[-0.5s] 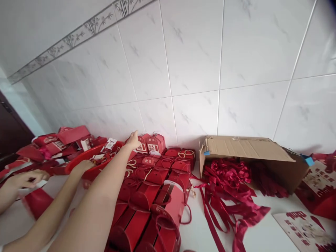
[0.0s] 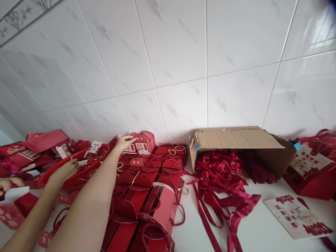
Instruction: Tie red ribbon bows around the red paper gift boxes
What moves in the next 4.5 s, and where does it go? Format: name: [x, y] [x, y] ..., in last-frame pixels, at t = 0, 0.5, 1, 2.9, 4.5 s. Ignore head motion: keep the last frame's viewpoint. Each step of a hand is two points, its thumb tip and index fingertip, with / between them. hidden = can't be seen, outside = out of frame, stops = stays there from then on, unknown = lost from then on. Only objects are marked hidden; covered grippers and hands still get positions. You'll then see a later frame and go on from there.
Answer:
pair of pinkish-red gift boxes with double-happiness print: [136, 145] [90, 138] hidden outside outside
single dark red gift box: [151, 239] [151, 239] [151, 239] [151, 239] outside
left hand: [133, 136]/[131, 134] [76, 125]/[76, 124] unknown

